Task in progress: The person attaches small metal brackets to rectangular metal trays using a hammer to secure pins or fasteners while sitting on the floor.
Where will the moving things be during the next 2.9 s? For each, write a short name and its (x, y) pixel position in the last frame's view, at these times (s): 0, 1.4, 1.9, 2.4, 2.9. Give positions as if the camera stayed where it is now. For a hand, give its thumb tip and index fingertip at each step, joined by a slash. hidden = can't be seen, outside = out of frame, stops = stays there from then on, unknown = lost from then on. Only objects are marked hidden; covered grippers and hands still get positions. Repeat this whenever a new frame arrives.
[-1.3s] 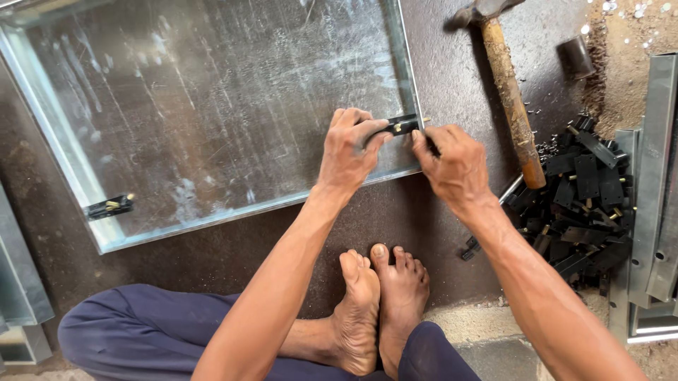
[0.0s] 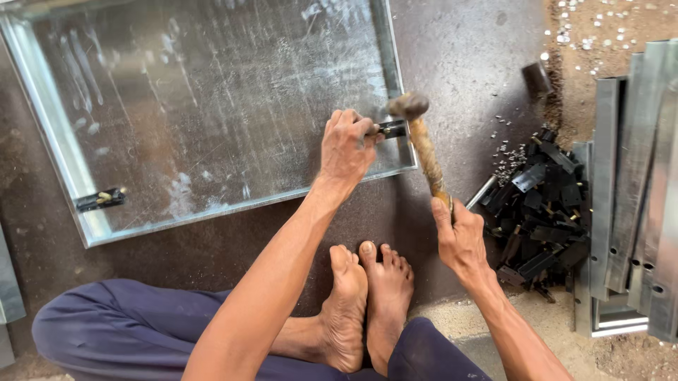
wooden-handled hammer: (426, 153) (522, 166) (489, 185) (477, 225) (472, 204)
thin steel punch rod: (480, 193) (403, 122) (400, 124) (416, 224) (416, 224)
short dark metal cylinder block: (537, 78) (537, 78) (537, 78) (544, 88) (411, 90)
left hand: (381, 133)/(374, 134) (408, 116)/(422, 102) (409, 119)/(424, 111) (515, 93)/(552, 82) (405, 98)/(414, 77)
right hand: (439, 204)/(441, 215) (508, 218)/(507, 230) (491, 232)/(492, 240) (479, 269)/(475, 288) (478, 256)/(477, 264)

